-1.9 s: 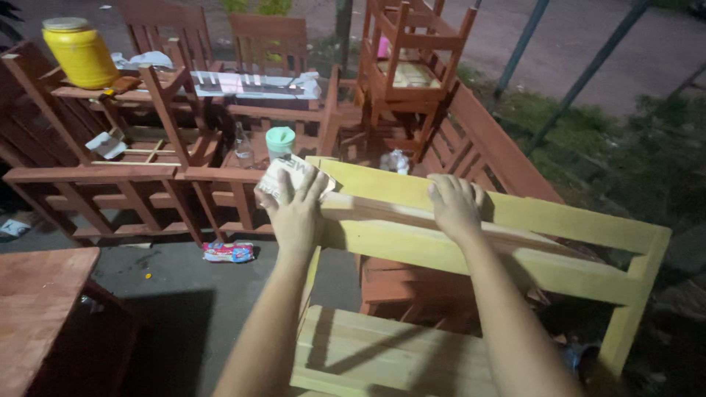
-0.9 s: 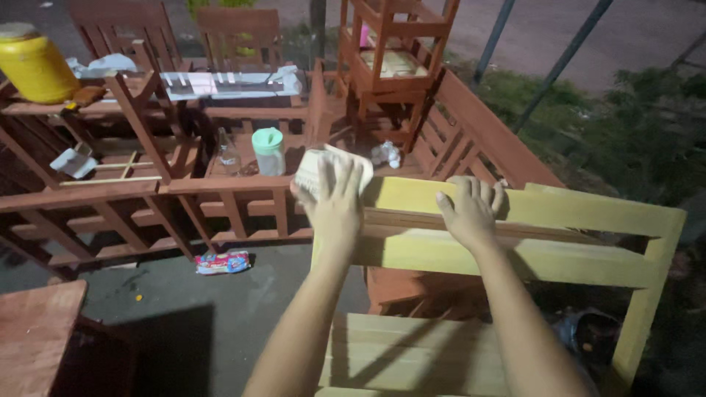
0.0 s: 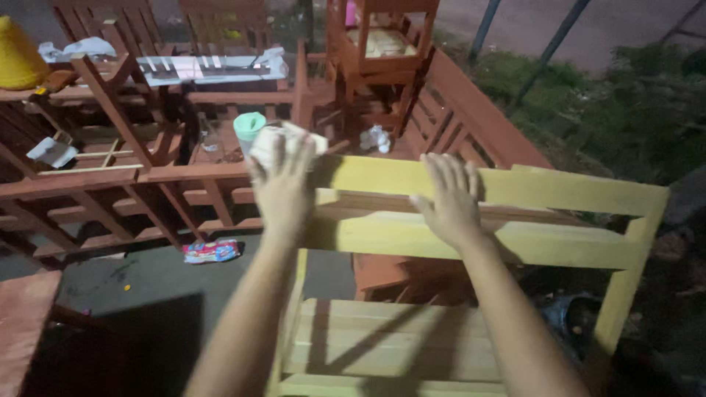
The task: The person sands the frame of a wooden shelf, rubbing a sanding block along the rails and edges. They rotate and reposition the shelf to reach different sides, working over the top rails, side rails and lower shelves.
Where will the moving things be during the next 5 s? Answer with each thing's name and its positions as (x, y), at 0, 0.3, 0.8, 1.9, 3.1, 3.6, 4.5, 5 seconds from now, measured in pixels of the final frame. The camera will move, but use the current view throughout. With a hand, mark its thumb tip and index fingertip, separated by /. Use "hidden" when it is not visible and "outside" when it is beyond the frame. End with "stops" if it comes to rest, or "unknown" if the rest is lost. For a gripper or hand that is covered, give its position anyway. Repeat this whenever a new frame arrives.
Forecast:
folded sandpaper piece: (287, 147) (339, 162) (251, 168) (245, 208) (440, 220) (417, 215) (493, 226) (316, 230)
yellow wooden shelf: (463, 243) (404, 236) (382, 231) (394, 224) (352, 218) (345, 224) (343, 223) (356, 223)
left hand: (299, 178)/(310, 141) (372, 185)/(367, 151) (302, 181)/(291, 158) (303, 196)/(299, 202) (459, 239)/(452, 228) (439, 231)/(446, 217) (484, 233)/(488, 224) (330, 254)/(358, 232)
right hand: (416, 197)/(429, 161) (488, 253)/(498, 219) (463, 253)/(486, 221) (508, 251)/(527, 216) (485, 247)/(513, 217) (501, 259)/(535, 218) (502, 264)/(525, 221) (520, 266)/(546, 216)

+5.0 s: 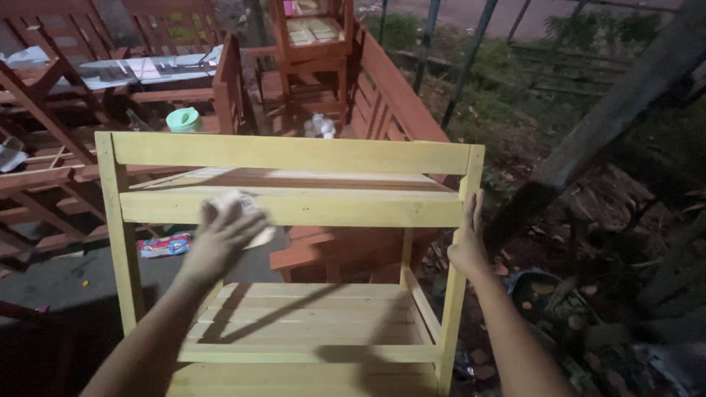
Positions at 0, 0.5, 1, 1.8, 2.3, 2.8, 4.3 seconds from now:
folded sandpaper piece: (239, 217) (277, 194) (439, 202) (297, 200) (352, 213) (333, 214) (444, 214)
yellow wooden shelf: (295, 210) (291, 209) (276, 210) (321, 208) (338, 207) (325, 211) (296, 214)
left hand: (259, 240)/(280, 216) (282, 226)/(294, 202) (434, 235)/(463, 214) (298, 229)/(309, 209) (345, 243)/(353, 211) (351, 224)/(344, 200) (454, 242)/(483, 226)
right hand: (457, 243)/(476, 192) (450, 242)/(480, 206) (447, 247)/(472, 208) (470, 245)/(495, 212) (404, 228)/(415, 190) (416, 212)/(414, 196) (502, 200)/(489, 198)

